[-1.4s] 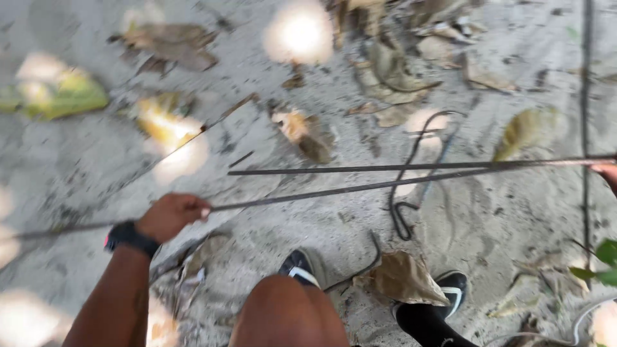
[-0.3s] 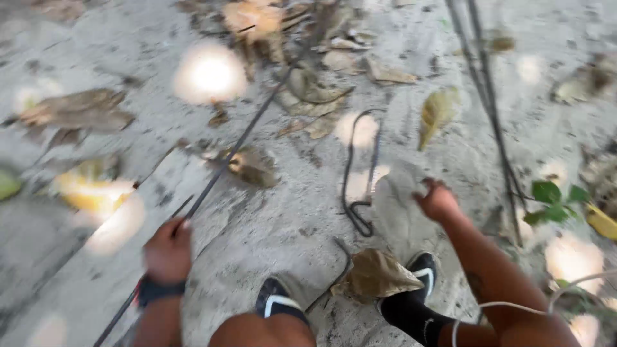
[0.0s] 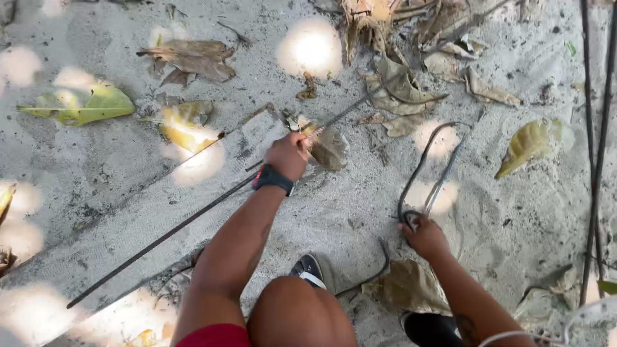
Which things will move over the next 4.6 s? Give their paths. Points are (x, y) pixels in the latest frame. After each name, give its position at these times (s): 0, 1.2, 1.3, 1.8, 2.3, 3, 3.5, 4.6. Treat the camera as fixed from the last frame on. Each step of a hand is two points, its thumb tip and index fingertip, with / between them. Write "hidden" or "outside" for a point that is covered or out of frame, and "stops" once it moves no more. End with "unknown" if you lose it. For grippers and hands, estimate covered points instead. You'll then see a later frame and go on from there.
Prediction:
long steel rebar with a curved end: (299, 143) (313, 139) (311, 144) (309, 140) (302, 144) (331, 142) (321, 151) (326, 150)
metal-framed hacksaw: (429, 178) (423, 135) (399, 128) (334, 132) (342, 163) (356, 166) (367, 173) (376, 180)
left hand: (305, 145)/(304, 143) (325, 135)/(318, 138) (325, 134)/(318, 138) (320, 134)/(315, 140) (291, 126)/(298, 136) (314, 127)/(338, 122) (338, 148)/(330, 153) (346, 144)/(339, 152)
right hand: (405, 228)/(417, 226) (439, 197)/(427, 212) (423, 188)/(413, 204) (367, 188)/(369, 205) (378, 220)/(385, 231) (397, 221)/(398, 238) (392, 233)/(395, 245) (397, 239)/(402, 254)

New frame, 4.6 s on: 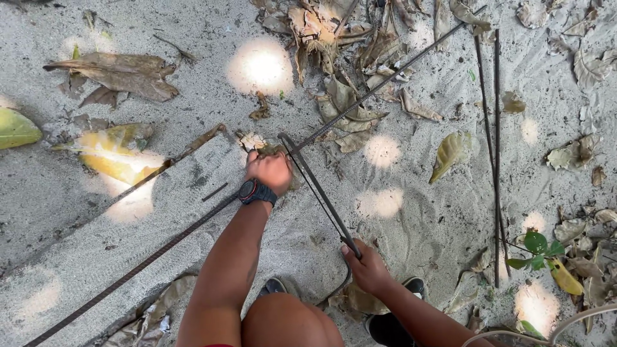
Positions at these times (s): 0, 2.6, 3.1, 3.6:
metal-framed hacksaw: (320, 196) (323, 192) (328, 188) (312, 182)
left hand: (287, 163)/(280, 171) (272, 150)/(275, 147) (284, 155)/(277, 158) (279, 163)/(273, 169)
right hand: (343, 249)/(348, 262) (346, 248)/(351, 261) (354, 240)/(357, 257) (346, 229)/(352, 248)

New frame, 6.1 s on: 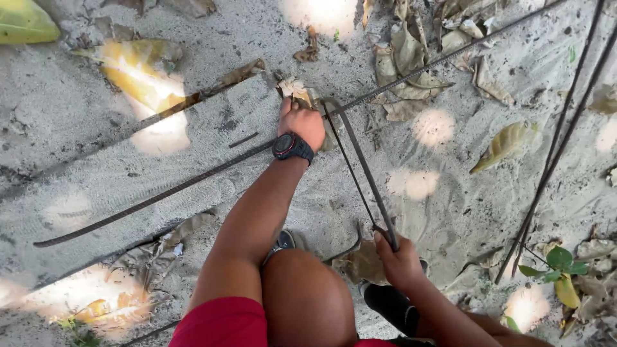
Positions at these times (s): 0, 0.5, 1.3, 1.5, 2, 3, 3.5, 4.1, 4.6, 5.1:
long steel rebar with a curved end: (308, 125) (306, 127) (301, 120) (307, 118) (304, 115) (306, 122) (304, 117) (294, 115) (301, 119) (296, 111)
metal-framed hacksaw: (359, 173) (357, 174) (314, 65) (357, 160) (357, 161) (352, 153) (351, 149) (359, 158) (308, 66) (311, 60)
right hand: (375, 227)/(382, 249) (378, 224)/(381, 249) (339, 130)/(340, 154) (376, 218)/(380, 241) (377, 220)/(380, 245) (372, 208)/(375, 233) (370, 209)/(371, 236) (392, 226)/(385, 240) (335, 131)/(341, 155) (338, 133)/(343, 158)

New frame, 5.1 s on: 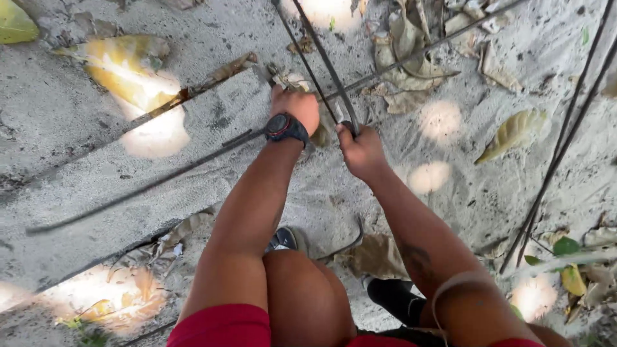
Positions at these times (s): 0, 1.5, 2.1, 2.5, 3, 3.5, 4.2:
metal-framed hacksaw: (316, 58) (320, 62) (330, 99) (321, 66) (321, 64) (327, 72) (361, 157)
left hand: (312, 106)/(308, 119) (314, 105)/(311, 117) (324, 109)/(305, 124) (314, 111)/(308, 124) (316, 107)/(310, 123) (321, 109)/(311, 123) (327, 115)/(306, 127)
right hand: (343, 133)/(349, 159) (341, 126)/(347, 155) (349, 164)/(356, 192) (339, 135)/(346, 159) (340, 130)/(346, 155) (348, 139)/(352, 163) (379, 219)/(381, 245)

